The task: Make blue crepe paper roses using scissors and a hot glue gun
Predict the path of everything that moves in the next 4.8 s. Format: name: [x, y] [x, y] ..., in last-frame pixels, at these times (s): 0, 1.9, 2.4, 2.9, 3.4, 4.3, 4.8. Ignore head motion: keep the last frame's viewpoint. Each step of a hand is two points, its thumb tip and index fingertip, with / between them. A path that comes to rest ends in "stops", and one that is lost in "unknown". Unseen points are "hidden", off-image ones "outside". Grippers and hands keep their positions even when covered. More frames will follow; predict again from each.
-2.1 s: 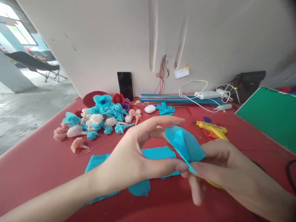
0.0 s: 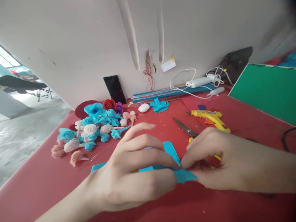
blue crepe paper petal on wire stem: [183, 176] [163, 147] [180, 172] [176, 163] [167, 145] [141, 118] [129, 111]
long blue crepe paper sheet: [160, 157] [160, 157] [160, 157] [160, 157] [160, 157] [160, 157] [125, 158]
left hand: [162, 169]/[165, 188] [155, 147]/[162, 159] unknown

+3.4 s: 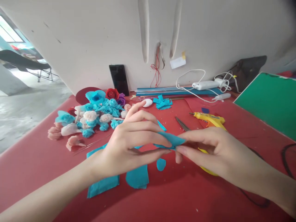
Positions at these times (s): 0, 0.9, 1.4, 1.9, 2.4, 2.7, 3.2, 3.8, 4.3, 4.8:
blue crepe paper petal on wire stem: [170, 141] [144, 112] [134, 101] [135, 102] [136, 103] [135, 103] [135, 103] [140, 105] [166, 138] [178, 161]
long blue crepe paper sheet: [136, 147] [136, 147] [124, 149] [120, 180] [111, 185] stops
small folded blue crepe paper strip: hidden hidden [140, 132] [140, 132] [121, 167] [121, 159] [122, 179] [122, 171] hidden hidden
left hand: [169, 148]/[171, 151] [144, 115]/[143, 115] [134, 103]/[133, 106] [135, 104]/[134, 106] [137, 106]/[135, 108] [137, 106]/[134, 109] [137, 107]/[135, 110] [142, 110]/[138, 112] [167, 149]/[168, 149] [171, 167]/[189, 174]
right hand: [179, 149]/[178, 165] [149, 165]/[143, 154] [147, 141]/[144, 134] [161, 170]/[156, 165] [130, 167]/[126, 160] [127, 161]/[128, 159] [139, 192]/[137, 183] [148, 173]/[140, 166] [172, 156]/[174, 152] [174, 172]/[184, 167]

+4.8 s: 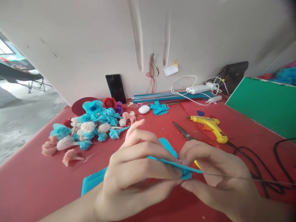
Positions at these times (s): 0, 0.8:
left hand: [175, 175]/[192, 181] [186, 183]/[193, 186]
right hand: [177, 180]/[187, 175] [189, 184]/[188, 182]

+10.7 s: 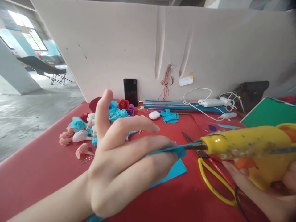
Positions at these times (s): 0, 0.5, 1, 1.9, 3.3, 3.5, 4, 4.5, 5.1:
blue crepe paper petal on wire stem: [176, 151] [169, 135] [165, 139] [199, 169] [215, 176] [208, 176] [194, 175] [195, 168] [197, 177]
yellow hot glue gun: hidden [235, 126] [229, 142] [236, 140] stops
left hand: [161, 147]/[168, 161] [164, 137]/[162, 144] [165, 144]/[162, 146] [180, 164]/[190, 189] unknown

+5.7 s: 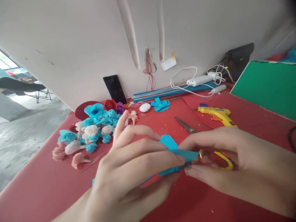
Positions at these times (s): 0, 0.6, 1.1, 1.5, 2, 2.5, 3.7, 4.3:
blue crepe paper petal on wire stem: [185, 157] [179, 145] [175, 145] [172, 143] [175, 126] [174, 127] [177, 108] [176, 110]
left hand: [177, 171]/[179, 166] [161, 159]/[167, 164] [159, 159]/[171, 155] [157, 155]/[159, 133] [169, 167]/[170, 173] [168, 147]/[185, 151] [164, 141]/[156, 142] [142, 119]/[146, 126]
right hand: [184, 161]/[174, 153] [186, 154]/[190, 168] [186, 154]/[197, 172] [185, 149]/[190, 167] [196, 131]/[186, 133] [203, 136]/[186, 131] [188, 113]/[188, 119] [186, 116]/[186, 120]

